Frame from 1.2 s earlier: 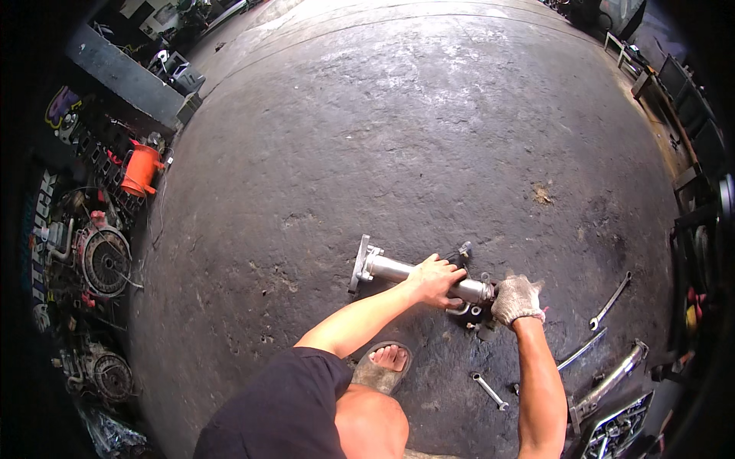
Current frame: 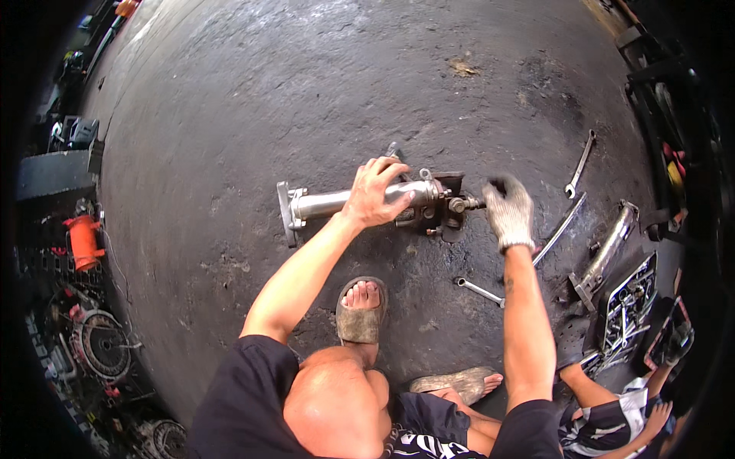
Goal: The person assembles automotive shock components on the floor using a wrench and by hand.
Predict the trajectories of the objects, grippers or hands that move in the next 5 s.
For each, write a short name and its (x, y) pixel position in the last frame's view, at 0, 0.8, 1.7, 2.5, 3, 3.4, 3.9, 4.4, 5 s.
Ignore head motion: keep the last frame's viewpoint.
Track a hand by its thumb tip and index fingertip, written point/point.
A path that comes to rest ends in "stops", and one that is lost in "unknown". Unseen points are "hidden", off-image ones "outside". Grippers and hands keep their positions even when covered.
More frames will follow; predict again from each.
steel cylinder assembly with flange and dark cast end: (373, 202) (369, 180) (363, 172) (378, 185) (378, 185) (378, 185) (378, 185) (373, 189) (372, 187)
left hand: (412, 196)/(407, 170) (437, 183)/(431, 168) (446, 175)/(446, 165) (516, 236)/(506, 216) (473, 268)/(474, 249) (330, 264)/(326, 256) (348, 255)/(343, 244) (375, 229)/(386, 182) (374, 203)/(383, 179)
right hand: (490, 187)/(496, 179) (475, 289)/(480, 281) (476, 285)/(479, 280) (477, 290)/(478, 284) (517, 295)/(512, 282) (608, 317)/(605, 313) (427, 146)/(421, 108) (551, 293)/(554, 280) (534, 304)/(538, 290)

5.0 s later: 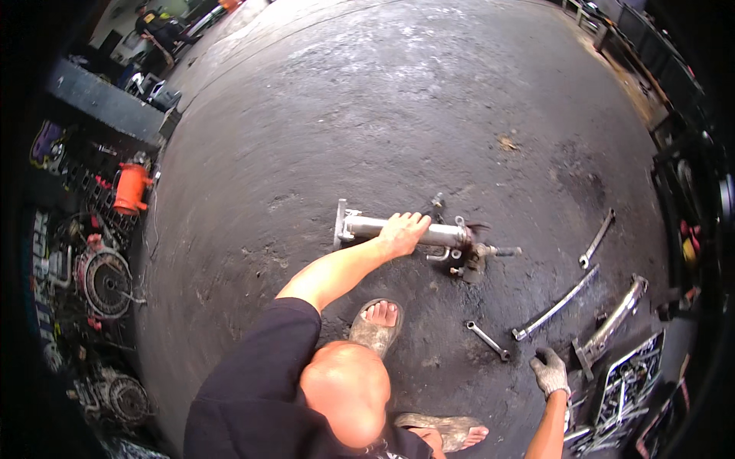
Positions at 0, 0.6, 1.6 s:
steel cylinder assembly with flange and dark cast end: (413, 233) (417, 260) (413, 259)
left hand: (413, 240)/(425, 222) (409, 278)/(432, 255) (415, 274)/(427, 253)
right hand: (534, 362)/(540, 352) (518, 362)/(526, 350) (480, 276)/(485, 280)

